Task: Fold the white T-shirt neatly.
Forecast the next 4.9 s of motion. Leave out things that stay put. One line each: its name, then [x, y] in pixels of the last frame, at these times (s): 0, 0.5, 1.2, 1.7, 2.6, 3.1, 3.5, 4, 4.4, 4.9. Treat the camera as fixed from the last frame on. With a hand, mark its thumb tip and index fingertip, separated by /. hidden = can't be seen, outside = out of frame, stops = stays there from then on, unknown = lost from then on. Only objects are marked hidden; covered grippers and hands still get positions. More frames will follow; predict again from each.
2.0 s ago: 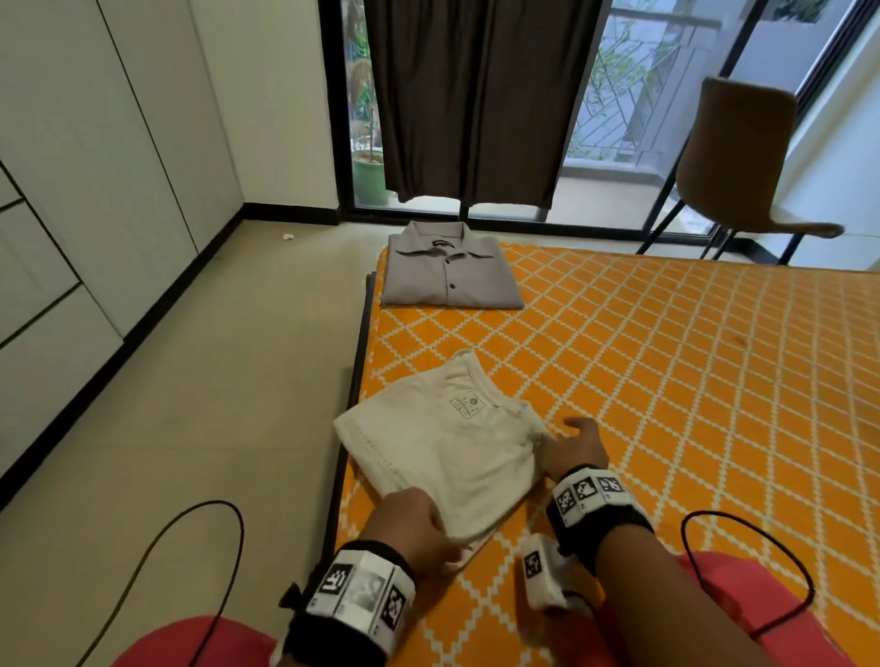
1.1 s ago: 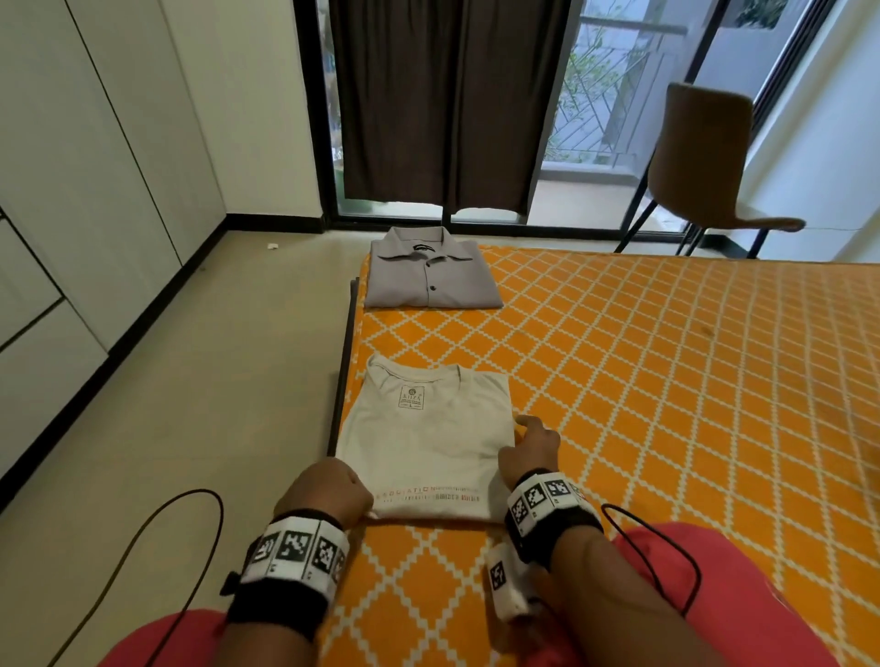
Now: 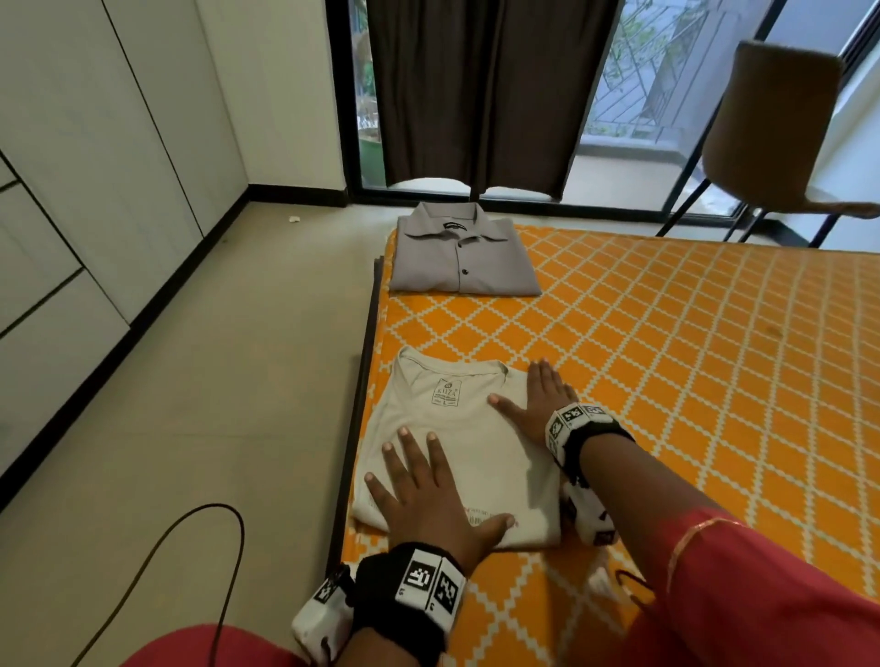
white T-shirt: [459, 448] [459, 448] [462, 443] [480, 473] [484, 458] [482, 459] [482, 455] [482, 454] [482, 456] [474, 465]
left hand: [507, 511]/[423, 432] [484, 532]/[397, 430] [372, 477]/[356, 454] [435, 526]/[411, 497] [381, 428]/[377, 431] [387, 406]/[391, 407] [380, 401]/[387, 389] [383, 440]/[395, 421] [371, 419]/[385, 413] [378, 411]/[362, 419]
right hand: [490, 398]/[534, 362] [469, 513]/[453, 438] [487, 518]/[451, 477] [571, 435]/[567, 426] [435, 472]/[427, 447] [434, 447]/[435, 448] [406, 468]/[423, 466] [418, 459]/[430, 471] [417, 458]/[429, 471] [508, 421]/[530, 390]

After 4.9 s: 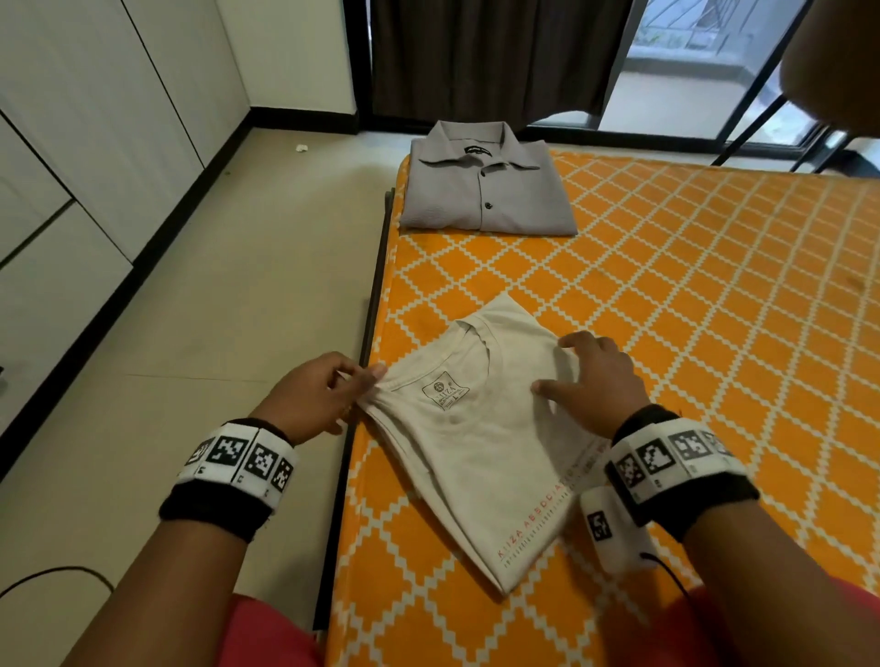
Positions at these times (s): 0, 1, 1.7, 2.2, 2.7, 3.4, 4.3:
white T-shirt: [492, 432] [484, 457] [475, 463] [473, 459] [472, 461] [475, 457] [481, 451]
left hand: [383, 369]/[365, 376] [370, 350]/[348, 324] [391, 355]/[374, 340] [372, 354]/[368, 328] [379, 345]/[375, 331] [381, 355]/[378, 349] [359, 354]/[381, 355]
right hand: [532, 383]/[560, 348] [548, 439]/[564, 375] [499, 376]/[495, 367] [520, 350]/[511, 347] [527, 346]/[514, 343] [418, 422]/[426, 419] [397, 459]/[360, 425]

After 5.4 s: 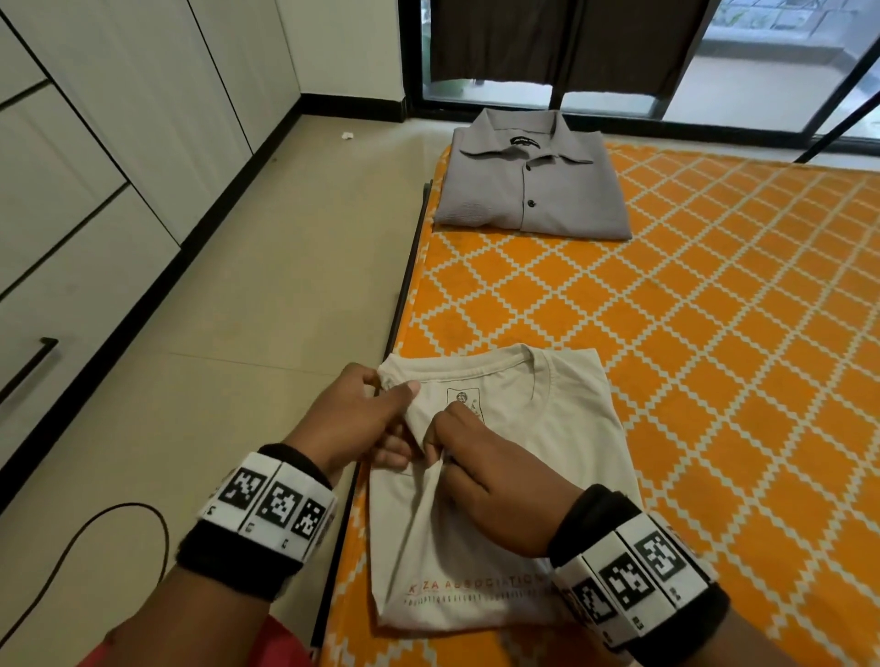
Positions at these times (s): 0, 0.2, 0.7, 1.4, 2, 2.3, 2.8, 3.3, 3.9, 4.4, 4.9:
left hand: [417, 380]/[395, 383] [413, 374]/[373, 355] [416, 393]/[400, 369] [425, 373]/[380, 362] [413, 402]/[394, 360] [407, 373]/[394, 350] [394, 337]/[399, 349] [391, 342]/[390, 337] [596, 549]/[561, 450] [586, 636]/[627, 547] [588, 605]/[633, 579]
right hand: [445, 464]/[431, 459] [433, 482]/[419, 476] [580, 378]/[582, 364] [569, 378]/[559, 373] [471, 440]/[458, 383] [414, 532]/[366, 475] [391, 501]/[375, 498] [381, 554]/[357, 533] [596, 372]/[593, 362] [613, 359]/[621, 370] [660, 359]/[640, 354]

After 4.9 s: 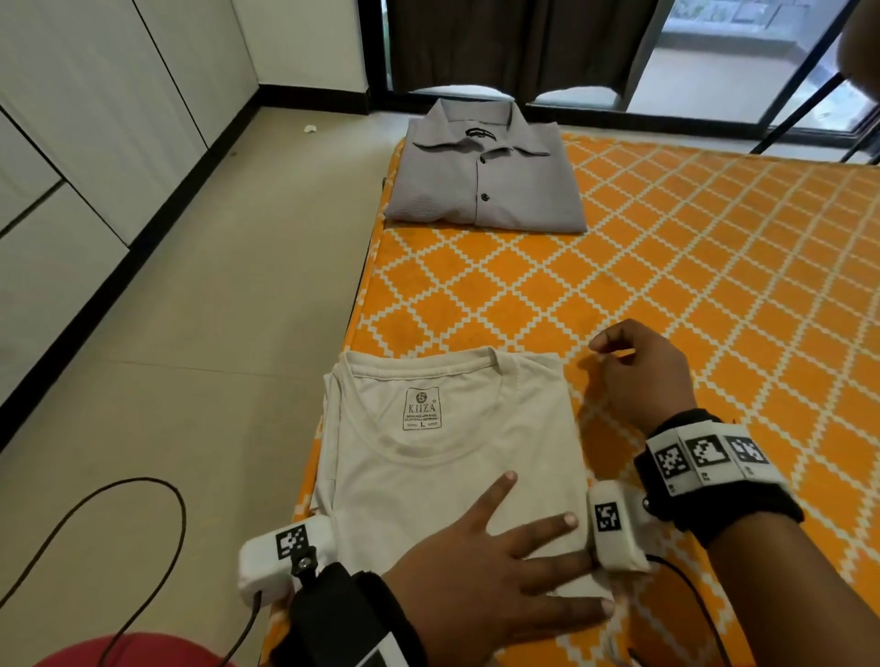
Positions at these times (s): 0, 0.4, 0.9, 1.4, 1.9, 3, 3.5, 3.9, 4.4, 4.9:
white T-shirt: [459, 481] [459, 481] [459, 481] [459, 481] [459, 481] [455, 472] [446, 462] [451, 435] [485, 131] [479, 168]
left hand: [539, 612]/[584, 582] [540, 642]/[588, 577] outside/[574, 646] [437, 558]/[415, 486] [447, 554]/[413, 483] [402, 558]/[333, 551] [356, 530]/[330, 445] [354, 446]/[346, 372] [424, 77]/[406, 17] [423, 181]/[388, 148]
right hand: [612, 354]/[591, 350] [575, 350]/[559, 326] [558, 405]/[532, 373] [406, 538]/[466, 437] [475, 520]/[531, 449] [540, 519]/[552, 528] [512, 545]/[544, 444] [541, 500]/[531, 409] [545, 116]/[557, 55] [549, 185]/[557, 153]

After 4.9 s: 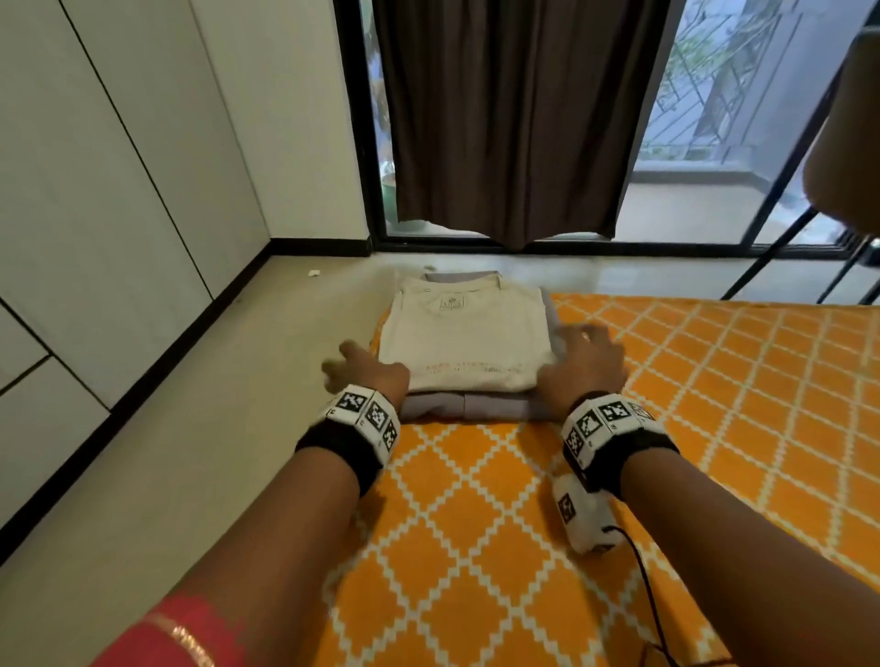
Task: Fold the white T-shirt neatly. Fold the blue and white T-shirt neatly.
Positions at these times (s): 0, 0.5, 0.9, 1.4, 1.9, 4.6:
left hand: [401, 370]/[362, 336] [501, 468]/[448, 400] outside/[506, 628] unknown
right hand: [543, 368]/[547, 331] [499, 435]/[538, 375] outside/[606, 584] outside unknown

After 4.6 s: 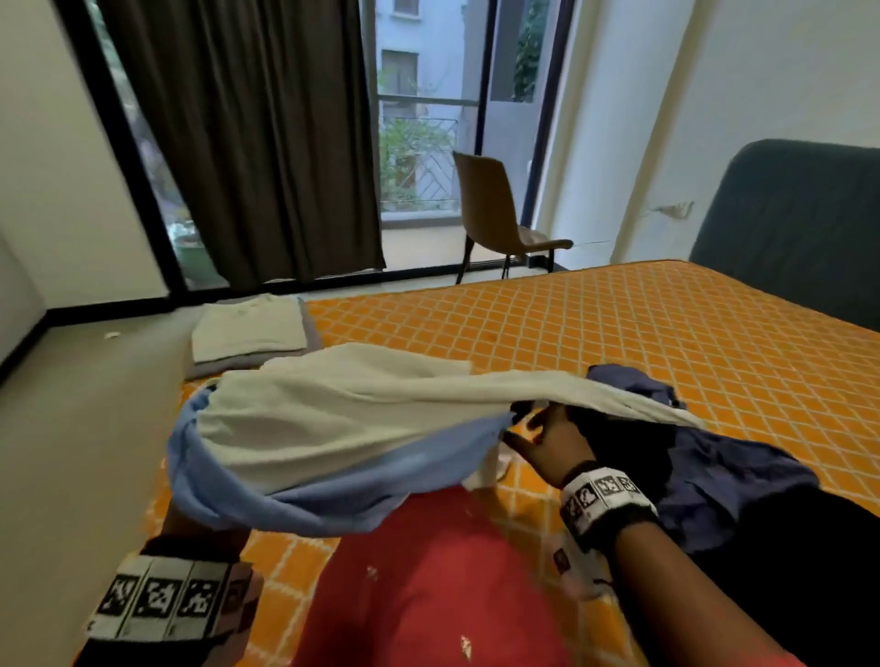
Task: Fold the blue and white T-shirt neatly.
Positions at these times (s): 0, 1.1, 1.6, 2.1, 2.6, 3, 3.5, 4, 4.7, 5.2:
blue and white T-shirt: hidden [195, 470] [212, 466] [219, 464] [216, 459] [185, 470] [217, 461] [224, 454] [209, 462] [183, 463]
right hand: [493, 435]/[526, 416] [269, 446]/[266, 452] [338, 363]/[337, 372] [240, 481]/[238, 468] [264, 386]/[265, 407] [216, 463]/[240, 424] [295, 410]/[300, 401] [272, 474]/[270, 451] [231, 410]/[236, 423] [232, 475]/[233, 477]

